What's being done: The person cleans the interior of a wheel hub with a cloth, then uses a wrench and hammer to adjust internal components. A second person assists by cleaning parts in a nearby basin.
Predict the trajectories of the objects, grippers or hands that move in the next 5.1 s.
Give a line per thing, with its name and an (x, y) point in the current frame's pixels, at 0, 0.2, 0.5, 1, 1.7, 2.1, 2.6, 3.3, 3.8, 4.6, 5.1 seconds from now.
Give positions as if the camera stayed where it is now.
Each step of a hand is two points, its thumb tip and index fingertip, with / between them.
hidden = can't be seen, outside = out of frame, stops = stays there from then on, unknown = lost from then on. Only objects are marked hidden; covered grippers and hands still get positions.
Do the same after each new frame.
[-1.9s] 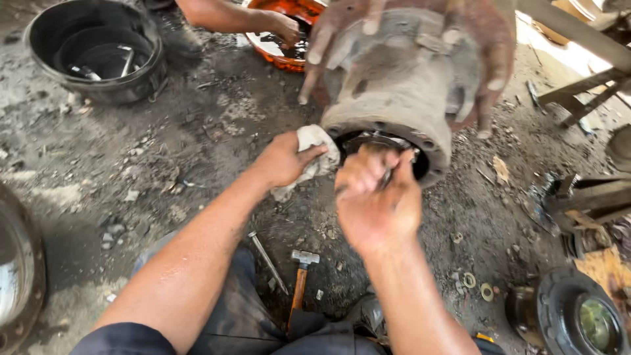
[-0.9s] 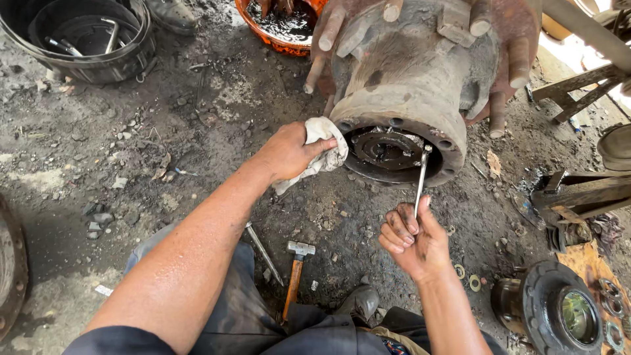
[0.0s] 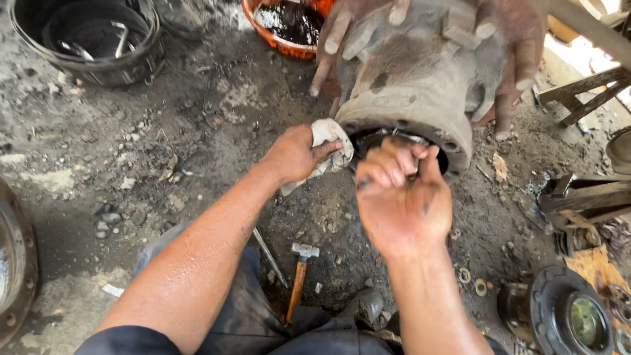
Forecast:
white cloth rag: (330, 148) (327, 150) (320, 167) (314, 224) (326, 270) (317, 258) (286, 263) (272, 328) (272, 328) (272, 328) hidden
silver open-end wrench: (414, 163) (408, 178) (362, 222) (364, 272) stops
hammer with orange handle: (299, 276) (299, 276) (299, 276) (299, 276) (299, 276) (299, 276) (299, 276) (299, 275) (297, 272) (347, 267) (330, 276)
steel chisel: (270, 257) (270, 257) (270, 257) (270, 257) hidden hidden hidden (260, 219) (282, 221) (356, 158) (369, 153)
left hand: (342, 147)/(322, 145) (340, 146)/(330, 142) (333, 161)/(312, 158) (324, 221)/(307, 201) (306, 235)/(294, 233) unknown
right hand: (431, 150)/(425, 164) (419, 172)/(403, 198) (361, 235)/(357, 257) (367, 247)/(365, 244) (329, 263)/(337, 255) (312, 268)/(319, 245) (285, 283)/(291, 249) (275, 312)/(285, 295) (286, 279)/(301, 278) (333, 275)/(345, 281) (314, 287)/(327, 282)

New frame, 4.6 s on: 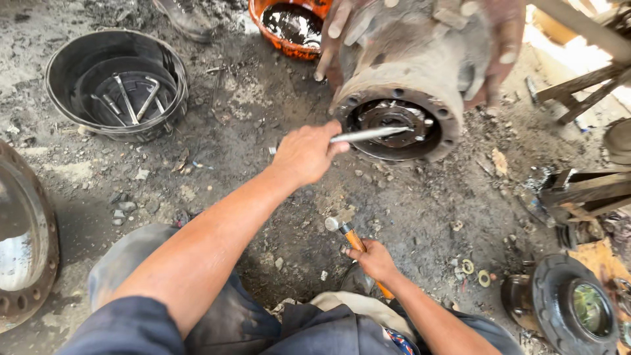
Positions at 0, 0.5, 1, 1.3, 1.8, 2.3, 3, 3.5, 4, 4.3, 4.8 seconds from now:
hammer with orange handle: (355, 245) (340, 248) (331, 217) (339, 247) (433, 252) (518, 168) (278, 126) (268, 151) (256, 138) (200, 108) (244, 104)
steel chisel: (363, 135) (374, 136) (334, 233) (305, 154) (339, 135) (343, 132) (341, 130) (309, 140) (282, 147) (341, 132) (309, 136)
left hand: (349, 145)/(336, 139) (345, 147)/(345, 141) (343, 234)/(357, 203) (317, 129)/(314, 162) (275, 121)/(299, 133) (298, 118)/(319, 127) (309, 111)/(319, 114) (309, 109)/(323, 110) (309, 110)/(324, 107) (309, 111)/(325, 106) (286, 105)/(306, 92)
right hand: (342, 250)/(353, 257) (325, 257)/(337, 255) (320, 230)/(317, 234) (331, 254)/(344, 260) (412, 258)/(427, 272) (457, 198)/(479, 183) (236, 135)/(240, 115) (230, 139)/(238, 127) (228, 139)/(236, 115) (203, 123)/(216, 94) (252, 127)/(276, 99)

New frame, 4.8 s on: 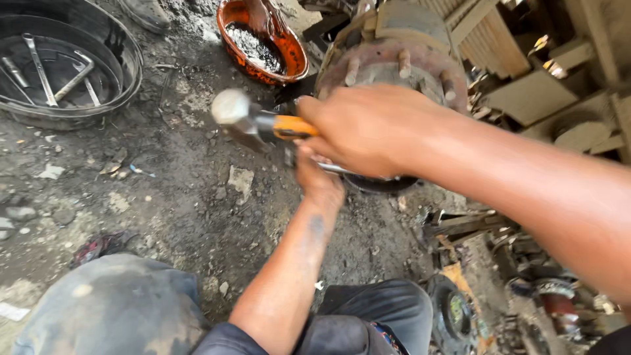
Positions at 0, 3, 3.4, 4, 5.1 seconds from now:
white cloth rag: hidden hidden (298, 211) (345, 227) (283, 213)
silver open-end wrench: (318, 286) hidden hidden (391, 257) (379, 241)
hammer with orange handle: (276, 126) hidden hidden (309, 279) (309, 279)
steel chisel: (325, 165) hidden hidden (257, 261) (257, 261)
left hand: (299, 133)/(313, 124) (341, 208)/(323, 206) (307, 200)/(282, 199) (355, 209)/(340, 217) (299, 204)/(298, 194)

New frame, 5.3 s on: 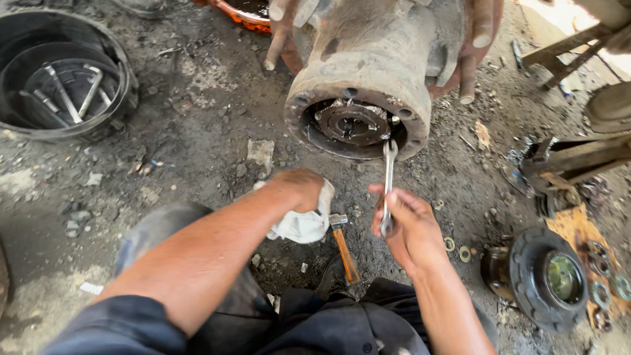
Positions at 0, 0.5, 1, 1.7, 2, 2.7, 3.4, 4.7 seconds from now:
white cloth rag: (304, 219) (295, 223) (268, 233) (285, 231) (284, 230) (271, 233) (261, 231) (272, 229)
silver open-end wrench: (388, 185) (396, 164) (388, 165) (386, 145) (383, 139) (343, 159) (389, 154) (397, 148)
left hand: (301, 201)/(309, 191) (306, 208)/(303, 198) (286, 221)/(282, 199) (300, 223)/(296, 202) (298, 221)/(296, 200) (287, 223)/(287, 196) (277, 222)/(276, 193) (287, 219)/(282, 197)
right hand: (391, 196)/(373, 193) (403, 169)/(385, 174) (394, 165)/(376, 168) (390, 159)/(378, 168) (385, 146)/(379, 159) (355, 159)/(332, 151) (400, 169)/(385, 176) (405, 151)/(391, 173)

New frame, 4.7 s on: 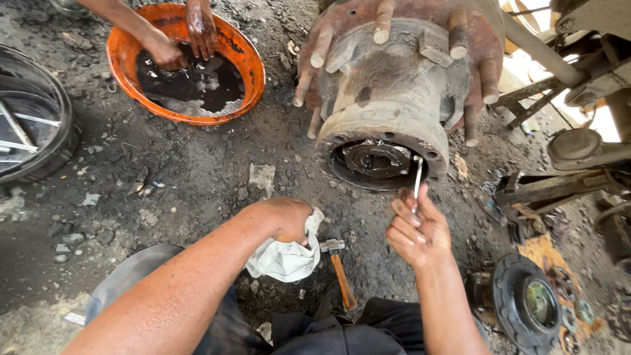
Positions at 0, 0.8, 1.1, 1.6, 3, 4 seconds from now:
white cloth rag: (288, 256) (271, 262) (258, 264) (273, 263) (276, 255) (266, 262)
silver open-end wrench: (417, 183) (410, 183) (412, 184) (398, 179) (406, 188) (420, 184)
left hand: (304, 247)/(297, 224) (289, 251)/(288, 221) (276, 253)/(274, 222) (292, 251)/(295, 215) (295, 245)/(294, 214) (285, 250)/(281, 221)
right hand: (423, 187)/(413, 207) (420, 193)/(411, 211) (421, 190)/(413, 210) (407, 164)/(405, 175) (414, 195)/(407, 223) (428, 188)/(422, 218)

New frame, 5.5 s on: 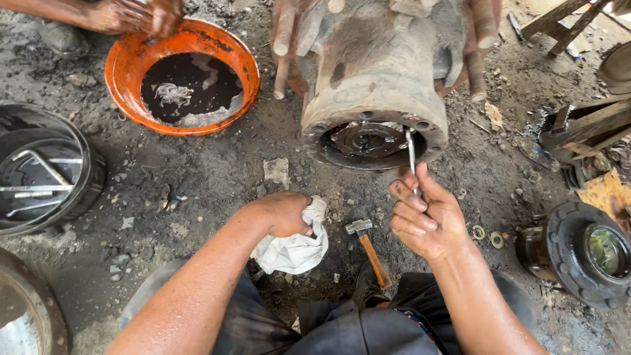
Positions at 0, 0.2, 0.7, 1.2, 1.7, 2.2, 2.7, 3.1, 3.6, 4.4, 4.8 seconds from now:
silver open-end wrench: (411, 160) (411, 157) (389, 154) (399, 184) (411, 160) (389, 163) (404, 184) (411, 169) (417, 165) (401, 185) (417, 167)
right hand: (425, 166)/(416, 187) (425, 164)/(419, 185) (406, 118)/(396, 136) (406, 190)/(379, 195) (424, 168)/(413, 181) (402, 135)/(399, 149) (421, 176)/(408, 209) (426, 168)/(418, 204) (427, 158)/(420, 195) (417, 185)/(394, 204) (429, 173)/(418, 196)

